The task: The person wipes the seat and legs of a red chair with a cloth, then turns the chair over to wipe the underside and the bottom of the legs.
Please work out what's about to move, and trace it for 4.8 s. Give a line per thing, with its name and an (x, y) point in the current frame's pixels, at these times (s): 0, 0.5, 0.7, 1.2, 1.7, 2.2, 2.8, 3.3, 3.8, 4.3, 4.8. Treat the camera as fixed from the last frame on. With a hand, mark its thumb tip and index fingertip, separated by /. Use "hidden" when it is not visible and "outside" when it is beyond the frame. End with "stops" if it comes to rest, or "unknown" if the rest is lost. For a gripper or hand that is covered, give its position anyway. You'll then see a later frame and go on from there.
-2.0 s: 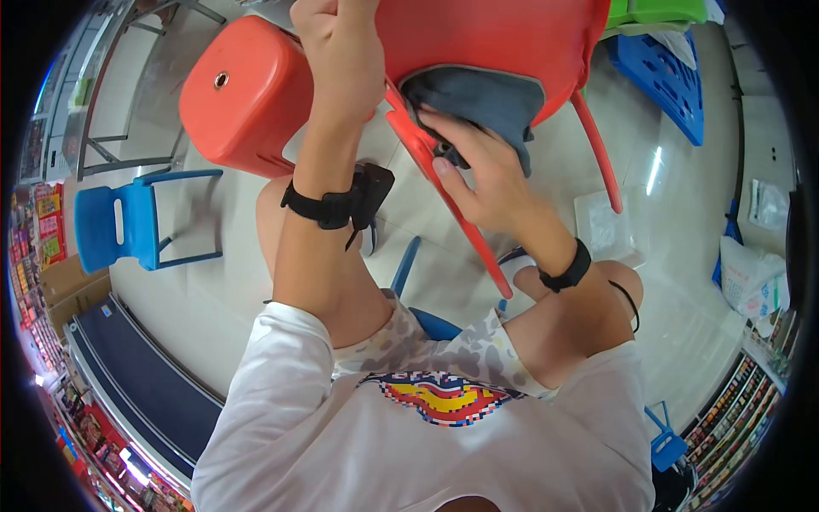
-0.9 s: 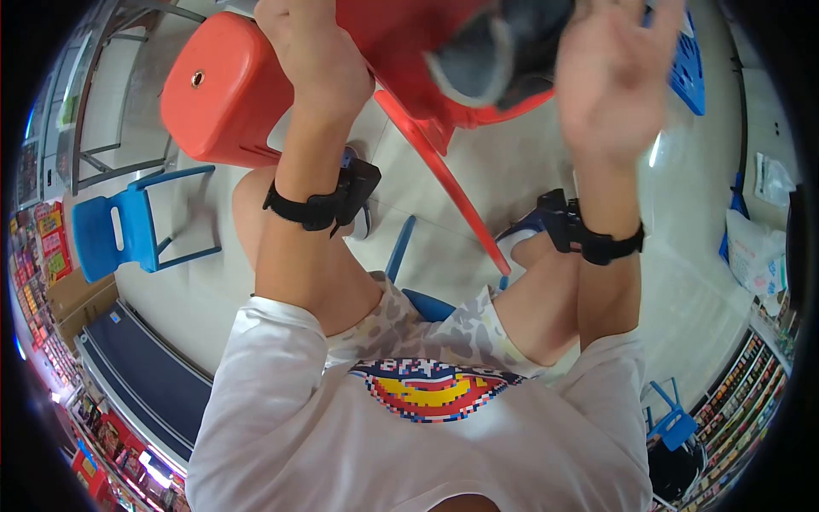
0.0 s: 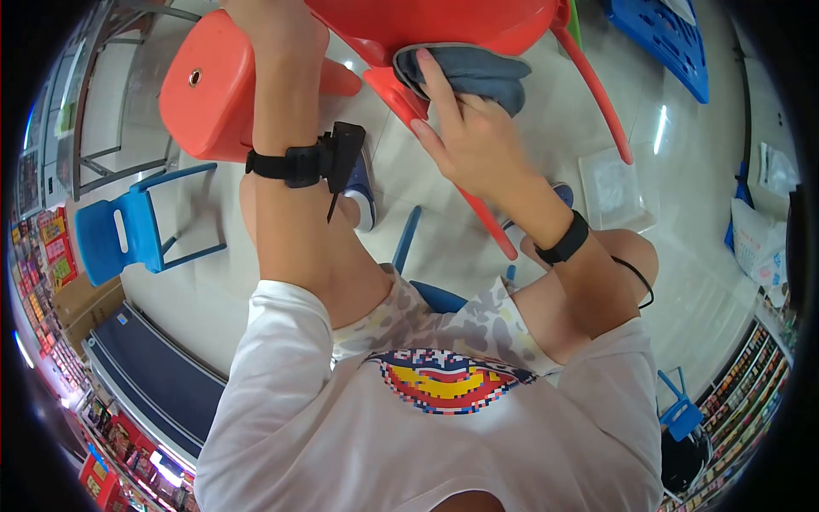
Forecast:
red plastic chair: (442, 28) (443, 30) (439, 32) (441, 9) (455, 9) (461, 3) (420, 12) (418, 17) (427, 8) (440, 12) (442, 8)
dark gray cloth: (467, 77) (459, 81) (458, 80) (460, 60) (545, 29) (573, 2) (539, 11) (529, 31) (529, 56) (556, 16) (547, 36)
left hand: outside (208, 0)/outside outside outside outside outside/(283, 3) outside outside outside outside outside
right hand: (428, 124)/(430, 62) (424, 132)/(431, 65) (422, 131)/(436, 60) (424, 117)/(409, 53) outside outside outside (540, 2)/outside (560, 27)/(584, 1) (557, 24)/outside (556, 33)/(592, 6)

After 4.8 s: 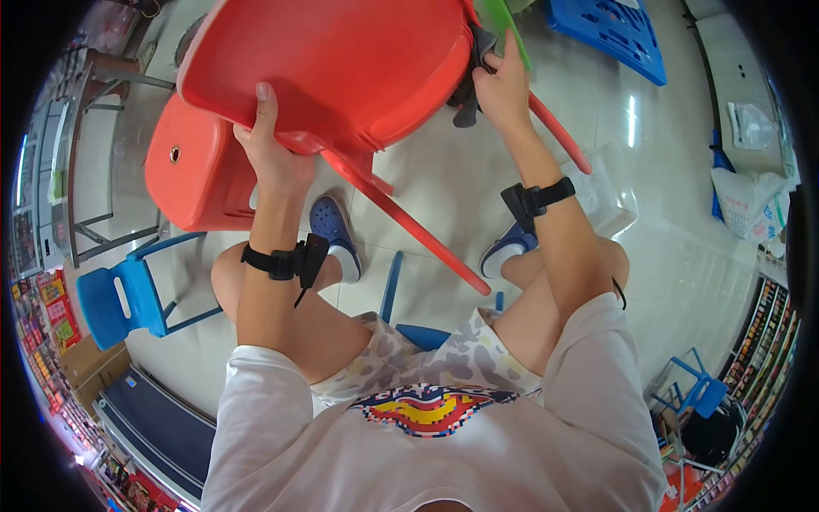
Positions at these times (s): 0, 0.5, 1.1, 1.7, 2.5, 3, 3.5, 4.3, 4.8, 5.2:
red plastic chair: (361, 83) (358, 85) (361, 90) (350, 92) (358, 88) (376, 88) (363, 93) (334, 96) (323, 100) (319, 104)
dark gray cloth: (473, 74) (461, 109) (473, 93) (448, 102) (438, 131) (483, 81) (454, 102) (409, 88) (386, 120) (374, 135)
left hand: (265, 83)/(252, 68) (263, 85)/(253, 69) (268, 85)/(251, 69) (256, 84)/(252, 67) (252, 82)/(254, 66) (259, 79)/(255, 66) (252, 76)/(250, 63) (240, 87)/(240, 73) (238, 89)/(242, 75) unknown
right hand: (480, 70)/(512, 30) (470, 93)/(488, 54) (479, 69)/(514, 47) (467, 75)/(498, 43) (436, 115)/(434, 113) (449, 66)/(458, 49) (454, 71)/(457, 54) (419, 112)/(410, 94) (391, 150)/(385, 145) (374, 167)/(376, 166)

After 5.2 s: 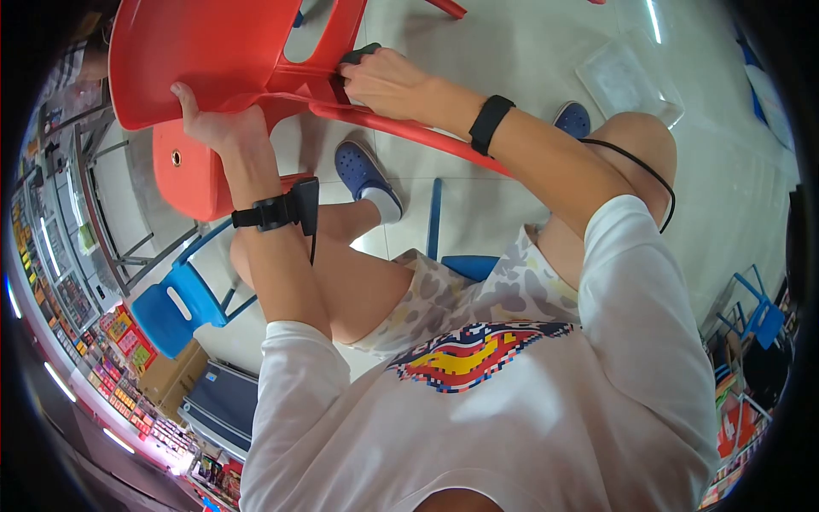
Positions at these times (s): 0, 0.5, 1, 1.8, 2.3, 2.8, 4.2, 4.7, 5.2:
red plastic chair: (274, 53) (270, 60) (279, 68) (280, 62) (286, 64) (290, 65) hidden (289, 75) (292, 73)
dark gray cloth: (354, 61) (352, 90) (352, 86) (354, 84) (344, 77) (341, 79) (332, 77) (342, 79) (324, 63)
right hand: (365, 95)/(369, 92) (374, 99)/(344, 95) (357, 96)/(343, 89) (353, 112)/(349, 91) (353, 102)/(343, 86) (358, 98)/(373, 97) (355, 93)/(329, 77) (363, 88)/(349, 77) (349, 78)/(329, 59)

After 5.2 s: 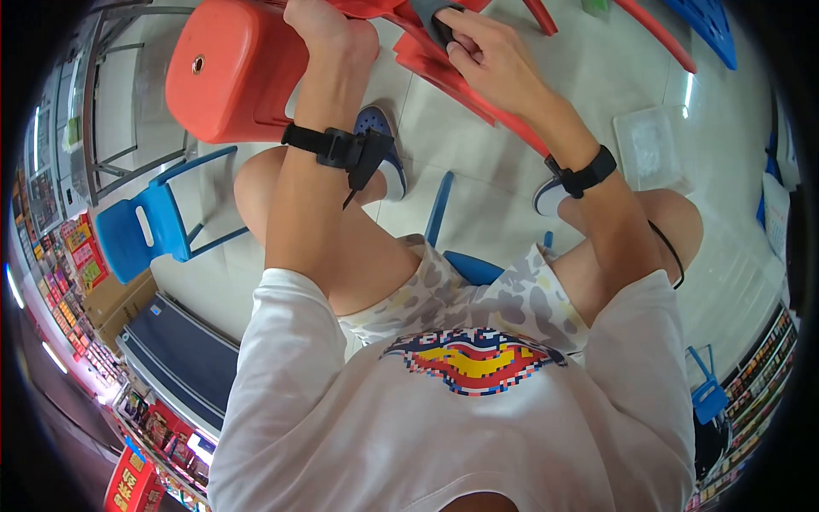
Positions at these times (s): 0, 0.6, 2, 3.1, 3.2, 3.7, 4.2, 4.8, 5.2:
red plastic chair: (397, 13) (414, 2) outside (471, 43) (473, 43) (482, 42) (491, 67) (502, 79) (512, 69)
dark gray cloth: (435, 19) (468, 49) (657, 108) (620, 170) (619, 168) (614, 156) (626, 169) (646, 97) (613, 173)
left hand: outside outside outside outside/(386, 2) (392, 12)/(385, 17) (426, 126)/(418, 118) (431, 126)/(425, 130) (433, 28)/(437, 41) (411, 12)/(430, 20)
right hand: (454, 45)/(442, 18) (480, 68)/(477, 49) (644, 80)/(660, 63) (617, 147)/(632, 140) (613, 148)/(629, 140) (611, 133)/(626, 120) (626, 144)/(635, 136) (677, 81)/(671, 101) (620, 164)/(619, 142)

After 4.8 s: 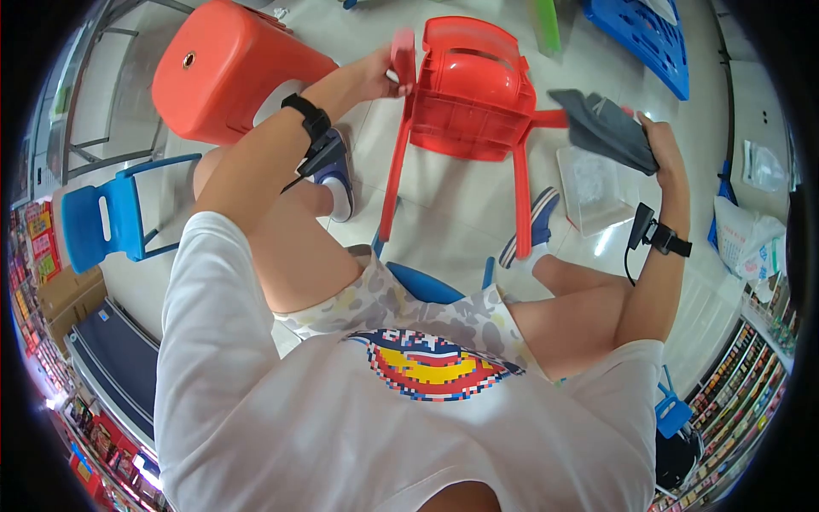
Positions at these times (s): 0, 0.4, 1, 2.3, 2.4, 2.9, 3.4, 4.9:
red plastic chair: (471, 102) (481, 96) (482, 95) (483, 103) (483, 103) (483, 103) (483, 103) (440, 66)
dark gray cloth: (607, 128) (572, 190) (489, 169) (500, 123) (501, 122) (476, 96) (510, 86) (468, 85)
left hand: (412, 52)/(414, 65) (395, 35)/(410, 44) (423, 52)/(392, 32) (485, 123)/(478, 116) (509, 106)/(485, 108) (535, 89)/(516, 94) (487, 95)/(468, 94) (452, 25)/(445, 4)
right hand: (639, 112)/(631, 131) (580, 181)/(579, 163) (490, 146)/(498, 156) (518, 121)/(530, 115) (519, 117)/(534, 114) (516, 99)/(514, 93) (539, 82)/(539, 76) (451, 94)/(449, 66)

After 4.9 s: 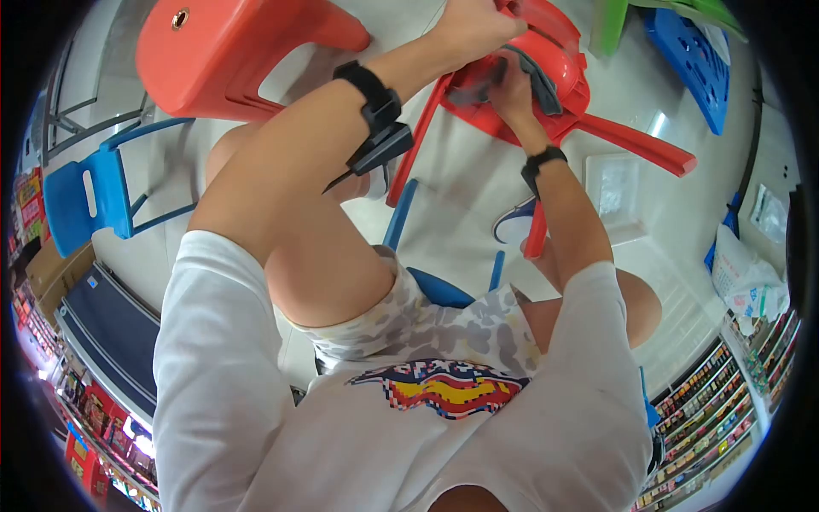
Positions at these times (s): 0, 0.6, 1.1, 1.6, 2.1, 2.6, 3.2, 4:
red plastic chair: (525, 83) (539, 84) (536, 95) (528, 95) (515, 93) (522, 101) (518, 92) (516, 93)
dark gray cloth: (514, 79) (515, 83) (545, 111) (559, 113) (563, 115) (602, 170) (550, 139) (547, 131)
left hand: (538, 29)/outside outside/(505, 8) outside/(491, 9) (509, 1)/(501, 10) (508, 1)/(499, 12) (514, 2)/(503, 13) stops
right hand: (493, 84)/(497, 54) (466, 74)/(478, 53) (547, 113)/(566, 106) (559, 119)/(566, 104) (581, 114)/(589, 103) (575, 138)/(588, 126) (552, 113)/(563, 101) (553, 112)/(552, 94)

